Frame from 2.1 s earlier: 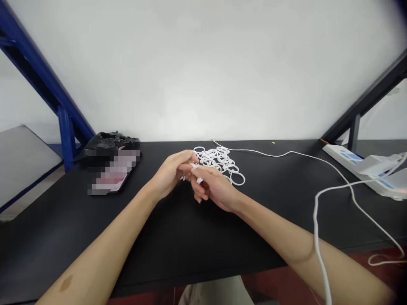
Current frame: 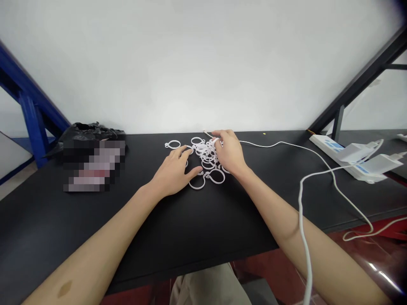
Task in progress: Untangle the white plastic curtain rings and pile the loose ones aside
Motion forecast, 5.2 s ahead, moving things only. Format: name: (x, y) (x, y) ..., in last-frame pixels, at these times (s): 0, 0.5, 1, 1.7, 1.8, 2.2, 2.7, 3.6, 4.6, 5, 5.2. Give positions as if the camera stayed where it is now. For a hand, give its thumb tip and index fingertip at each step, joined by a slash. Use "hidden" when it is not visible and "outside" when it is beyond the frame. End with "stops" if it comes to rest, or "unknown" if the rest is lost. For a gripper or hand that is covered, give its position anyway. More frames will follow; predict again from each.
tangle of white curtain rings: (206, 155) (199, 153) (202, 153) (201, 154) (204, 155) (206, 156) (203, 155) (212, 149) stops
white curtain ring: hidden hidden hidden hidden hidden hidden (180, 158) (188, 150) stops
left hand: (200, 166)/(191, 151) (199, 163)/(193, 153) (191, 157)/(187, 151) (189, 155)/(183, 153) (190, 158)/(184, 150) (200, 177)/(192, 155) (187, 157)/(183, 157) (186, 146)/(184, 153) (191, 157)/(187, 140) stops
right hand: (217, 138)/(211, 133) (202, 151)/(203, 143) (203, 152)/(208, 146) (206, 145)/(209, 141) (214, 139)/(214, 137) (221, 141)/(220, 146) (219, 143)/(215, 144) (186, 153)/(188, 159) (197, 147)/(191, 140) (194, 148)/(187, 145) (194, 146)/(188, 145)

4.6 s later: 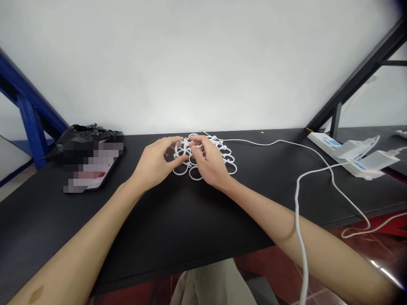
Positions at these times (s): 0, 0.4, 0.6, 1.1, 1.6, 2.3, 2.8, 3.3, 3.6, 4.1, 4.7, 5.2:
white curtain ring: (184, 148) (184, 149) (184, 149) (153, 147) (144, 150) (144, 150) (144, 150) (144, 150) (144, 150) (144, 150) hidden hidden
white curtain ring: hidden hidden hidden (180, 169) (178, 163) (182, 157) (138, 151) (133, 154) (133, 154) (133, 154) hidden hidden
white curtain ring: hidden hidden hidden hidden hidden hidden hidden (175, 143) (176, 149) (180, 157) (143, 148) (139, 151)
left hand: (188, 156)/(185, 140) (186, 156)/(186, 140) (187, 155)/(186, 140) (161, 151)/(158, 141) (184, 168)/(184, 161) (192, 168)/(189, 154) (150, 149)/(141, 140) (180, 161)/(180, 141) (185, 158)/(183, 147) (189, 167)/(190, 152) (152, 150)/(144, 143) (181, 150)/(181, 148)
right hand: (194, 147)/(188, 140) (191, 148)/(184, 145) (191, 146)/(185, 145) (185, 165)/(181, 160) (188, 161)/(183, 163) (189, 150)/(187, 155) (180, 166)/(182, 161) (183, 153)/(177, 153) (183, 153)/(180, 152) (186, 150)/(185, 156) (187, 165)/(194, 163) (186, 156)/(185, 157)

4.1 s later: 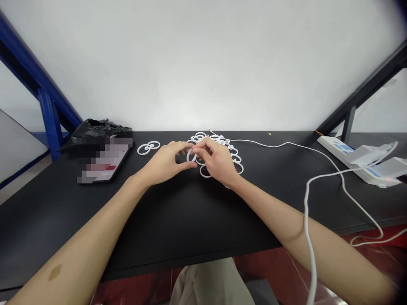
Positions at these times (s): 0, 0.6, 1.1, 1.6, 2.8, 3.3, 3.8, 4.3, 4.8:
white curtain ring: (190, 154) (153, 144) (149, 147) hidden hidden hidden hidden hidden hidden
white curtain ring: hidden hidden (191, 149) (189, 153) hidden (149, 153) hidden hidden hidden
white curtain ring: hidden hidden hidden hidden hidden (195, 154) (193, 146) (187, 151) hidden
left hand: (197, 164)/(197, 150) (160, 146)/(153, 139) (189, 148)/(189, 146) (191, 146)/(192, 148) (169, 147)/(167, 135) (199, 161)/(198, 152) (190, 148)/(190, 152) (184, 147)/(185, 147) (202, 162)/(201, 150)
right hand: (194, 148)/(194, 154) (194, 163)/(201, 162) (194, 154)/(193, 155) (193, 150)/(192, 147) (201, 154)/(201, 155) (196, 144)/(198, 150) (199, 150)/(198, 145) (198, 148)/(201, 148) (197, 148)/(195, 148)

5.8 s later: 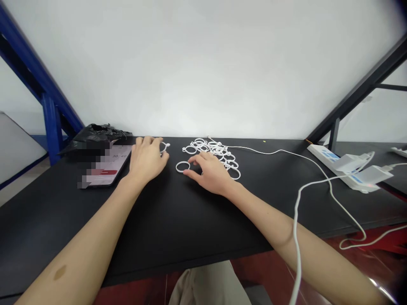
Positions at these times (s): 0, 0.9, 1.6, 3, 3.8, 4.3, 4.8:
white curtain ring: (182, 167) (188, 159) (193, 164) (151, 164) stops
white curtain ring: hidden hidden hidden (193, 171) (193, 166) (193, 164) (170, 151)
left hand: (165, 150)/(163, 140) (190, 166)/(193, 154) (196, 171)/(194, 165) (182, 165)/(191, 154) (198, 172)/(196, 164) (198, 172)/(197, 162) (175, 154)/(171, 145)
right hand: (185, 171)/(189, 163) (196, 158)/(190, 155) (195, 158)/(193, 164) (196, 175)/(195, 167) (195, 164)/(194, 164) (197, 160)/(196, 164) (208, 151)/(211, 156)

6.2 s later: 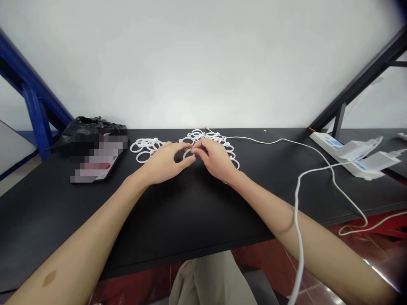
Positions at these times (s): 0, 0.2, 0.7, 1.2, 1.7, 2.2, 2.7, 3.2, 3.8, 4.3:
white curtain ring: (189, 154) (189, 155) (191, 155) (162, 146) hidden hidden hidden hidden hidden hidden
white curtain ring: hidden hidden hidden hidden (185, 160) (190, 158) (172, 148) hidden hidden hidden
white curtain ring: hidden hidden hidden hidden hidden hidden (211, 148) (201, 148) (188, 146) (190, 145)
left hand: (194, 157)/(194, 149) (195, 160)/(194, 155) (198, 162)/(194, 156) (168, 146)/(164, 136) (190, 164)/(188, 160) (195, 161)/(194, 156) (177, 150)/(174, 142) (183, 152)/(183, 145) (187, 148)/(185, 156) (187, 146)/(188, 145)
right hand: (193, 148)/(193, 153) (192, 149)/(192, 153) (193, 147)/(193, 153) (202, 152)/(210, 158) (197, 159)/(188, 158) (191, 152)/(193, 156) (211, 136)/(212, 141) (204, 152)/(205, 152) (194, 147)/(191, 146) (192, 147)/(193, 148)

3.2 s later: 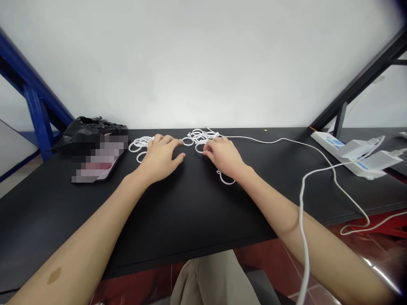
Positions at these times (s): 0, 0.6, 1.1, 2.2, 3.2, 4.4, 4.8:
white curtain ring: (201, 148) (189, 146) (190, 145) (168, 146) hidden hidden hidden
white curtain ring: hidden hidden hidden (192, 153) (191, 152) (168, 146) hidden
left hand: (184, 153)/(183, 145) (188, 148)/(185, 156) (187, 146)/(188, 145) (171, 143)/(165, 133) (196, 157)/(194, 146) (172, 144)/(172, 136) (183, 153)/(184, 147)
right hand: (205, 152)/(206, 152) (194, 147)/(191, 146) (192, 147)/(194, 148) (197, 155)/(195, 158) (192, 146)/(191, 148) (210, 150)/(206, 153) (204, 156)/(202, 154)

